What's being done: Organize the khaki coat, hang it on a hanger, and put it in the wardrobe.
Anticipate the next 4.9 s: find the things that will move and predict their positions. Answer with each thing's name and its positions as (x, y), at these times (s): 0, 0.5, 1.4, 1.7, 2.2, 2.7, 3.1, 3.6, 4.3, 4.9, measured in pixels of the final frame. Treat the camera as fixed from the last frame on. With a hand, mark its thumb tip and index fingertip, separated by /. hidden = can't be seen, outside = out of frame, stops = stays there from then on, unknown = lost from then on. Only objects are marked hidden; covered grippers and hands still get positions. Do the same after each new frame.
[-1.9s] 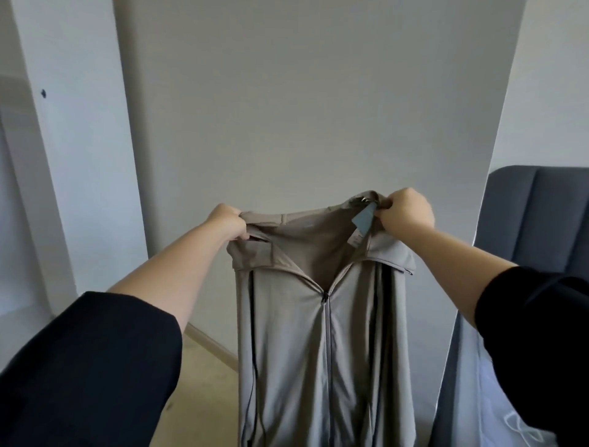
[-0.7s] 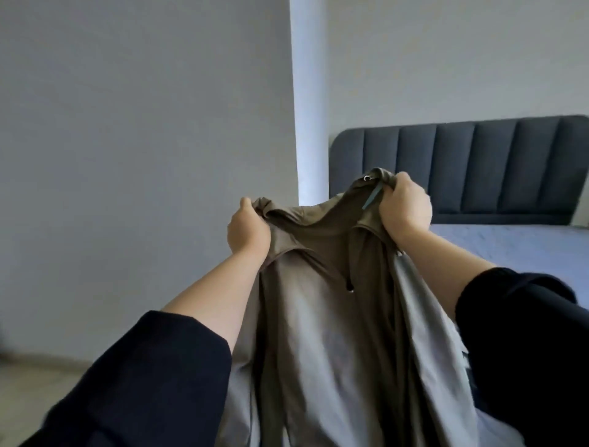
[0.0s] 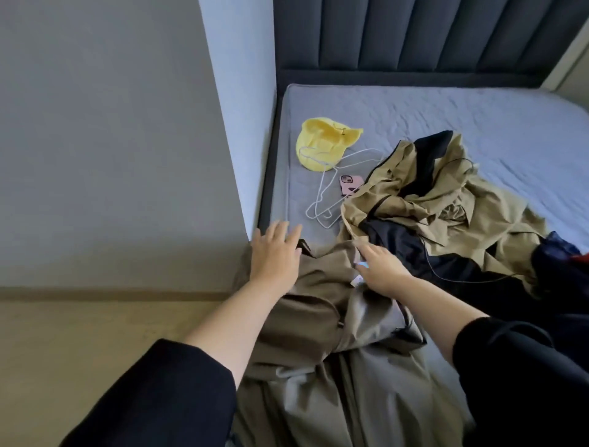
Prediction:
khaki zip-up hooded coat: (336, 350) (326, 343) (320, 343) (321, 343) (330, 356) (330, 356) (330, 356) (330, 356) (333, 357) (337, 353)
white wire hanger: (333, 184) (333, 184) (320, 196) (358, 174) (327, 188) (282, 220) (268, 265) (304, 231) (335, 254) (358, 243)
left hand: (300, 245)/(298, 222) (306, 283)/(298, 262) (303, 284)/(298, 261) (297, 286)/(294, 264) (287, 258)/(286, 247) (263, 243)/(275, 248) (269, 262)/(276, 262) (291, 252)/(301, 263) (284, 273)/(265, 272) (253, 251)/(252, 264)
right hand: (358, 266)/(355, 244) (324, 250)/(326, 246) (328, 230)/(326, 231) (359, 213)/(355, 218) (378, 253)/(365, 253) (359, 274)/(348, 275) (333, 240)/(318, 255) (341, 244)/(333, 254) (368, 273)/(360, 278) (389, 236)/(395, 258)

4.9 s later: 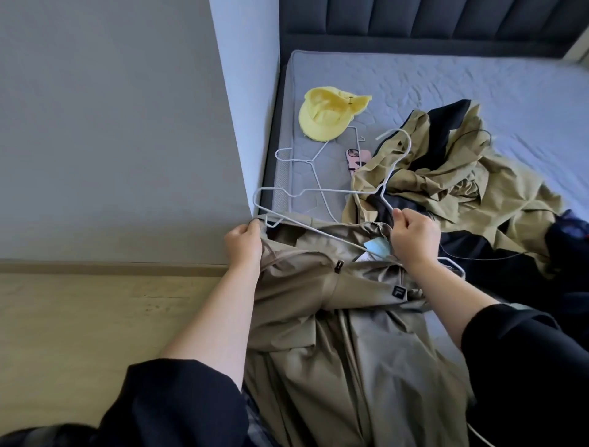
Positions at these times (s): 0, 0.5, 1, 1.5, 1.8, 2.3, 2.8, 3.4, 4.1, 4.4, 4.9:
khaki zip-up hooded coat: (341, 327) (343, 328) (322, 322) (333, 331) (334, 335) (341, 336) (343, 330) (335, 318) (185, 211) hidden hidden
white wire hanger: (366, 217) (359, 231) (321, 228) (308, 226) (302, 230) (307, 242) (313, 240) (312, 218) outside hidden hidden
left hand: (256, 224)/(255, 237) (265, 224)/(264, 243) (328, 247)/(313, 260) (278, 222)/(272, 234) (268, 232)/(267, 242) (273, 239)/(269, 249) (279, 237)/(281, 246) (277, 222)/(277, 234) outside unknown
right hand: (399, 209)/(405, 232) (389, 214)/(398, 231) (336, 216)/(345, 236) (329, 216)/(345, 232) (421, 230)/(427, 218) (424, 259)/(420, 261) (375, 203)/(384, 214) (341, 202)/(346, 221) outside unknown

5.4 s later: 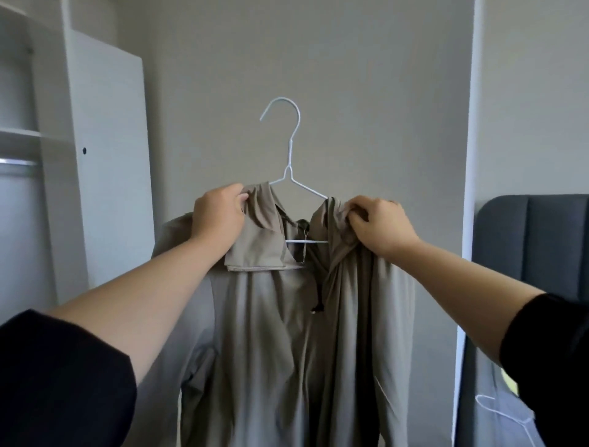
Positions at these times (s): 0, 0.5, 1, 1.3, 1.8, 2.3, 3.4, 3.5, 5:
khaki zip-up hooded coat: (294, 323) (311, 344) (309, 345) (310, 345) (329, 366) (342, 383) outside outside outside
white wire hanger: (292, 198) (311, 236) (316, 243) (299, 230) (340, 247) (339, 251) outside outside outside
left hand: (239, 193)/(235, 207) (264, 229)/(253, 241) (274, 239)/(268, 250) (254, 233)/(253, 245) (272, 248)/(280, 233) (282, 249)/(272, 261) (479, 117)/(473, 139) (497, 160)/(491, 181) outside
right hand: (354, 212)/(348, 212) (383, 233)/(394, 242) (357, 202)/(362, 216) (350, 264)/(349, 278) (379, 250)/(377, 255) (391, 257)/(389, 256) outside outside outside

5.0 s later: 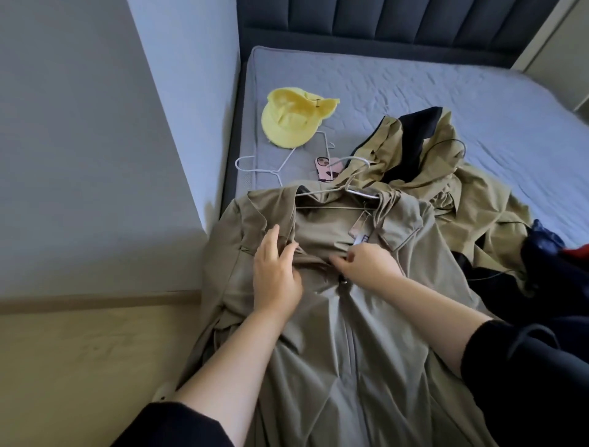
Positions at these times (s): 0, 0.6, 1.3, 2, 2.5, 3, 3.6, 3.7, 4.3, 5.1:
khaki zip-up hooded coat: (341, 318) (343, 323) (344, 320) (339, 318) (334, 313) (337, 322) (337, 327) (335, 326) (328, 328) (335, 323)
white wire hanger: (341, 194) (341, 194) (332, 228) (333, 212) (336, 182) (335, 198) stops
left hand: (283, 272)/(293, 248) (333, 302)/(322, 306) (337, 288)/(324, 302) (344, 307)/(330, 304) (331, 309)/(322, 318) (331, 304)/(321, 316) (324, 305)/(311, 314) (322, 304)/(309, 312) (316, 318)/(302, 323) (333, 242)/(328, 249)
right hand: (332, 258)/(352, 270) (346, 284)/(345, 283) (340, 254)/(337, 260) (339, 217)/(330, 218) (335, 187)/(358, 165) (326, 276)/(339, 276) (336, 261)/(339, 261) (339, 251)/(341, 252) (366, 218)/(361, 222) (352, 226)/(352, 231)

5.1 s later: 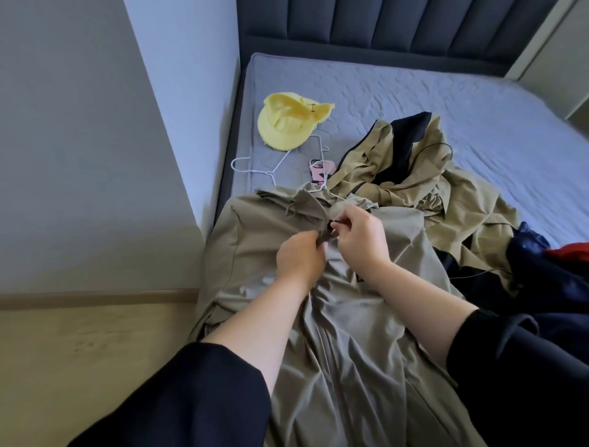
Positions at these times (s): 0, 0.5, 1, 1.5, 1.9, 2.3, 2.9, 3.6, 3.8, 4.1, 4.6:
khaki zip-up hooded coat: (322, 318) (322, 313) (319, 315) (322, 317) (325, 315) (308, 300) hidden hidden hidden hidden hidden
white wire hanger: (324, 197) (324, 197) (324, 197) (324, 197) (323, 194) (280, 114) hidden hidden hidden hidden hidden
left hand: (322, 240)/(317, 246) (313, 256)/(298, 261) (303, 264)/(289, 269) (297, 273)/(285, 282) (304, 258)/(298, 267) (214, 143)/(199, 111) unknown
right hand: (340, 224)/(339, 229) (350, 192)/(350, 196) (337, 207)/(336, 210) (360, 202)/(363, 200) (351, 212)/(363, 220) (346, 139)/(356, 142) unknown

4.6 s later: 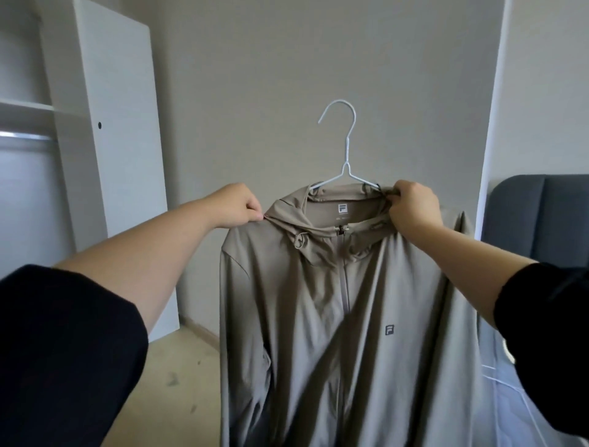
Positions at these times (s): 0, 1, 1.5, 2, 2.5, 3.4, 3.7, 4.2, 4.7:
khaki zip-up hooded coat: (345, 323) (335, 326) (341, 330) (331, 337) (341, 342) (340, 340) (336, 341) stops
white wire hanger: (345, 188) (344, 200) (346, 206) (323, 229) (338, 232) (343, 240) (336, 233) (345, 235) (339, 250)
left hand: (258, 217)/(253, 226) (239, 219)/(232, 225) (281, 212)/(265, 228) (274, 221)/(277, 221) (297, 234)/(290, 250) (303, 242)/(301, 244) (295, 237)/(296, 236) (269, 231)/(275, 215) (290, 216)/(301, 205)
right hand: (396, 198)/(396, 203) (389, 214)/(390, 222) (393, 218)/(393, 226) (373, 231)/(378, 239) (385, 239)/(390, 248) (397, 226)/(392, 224) (380, 236)/(384, 251) (386, 239)/(389, 249) (382, 250)/(384, 258)

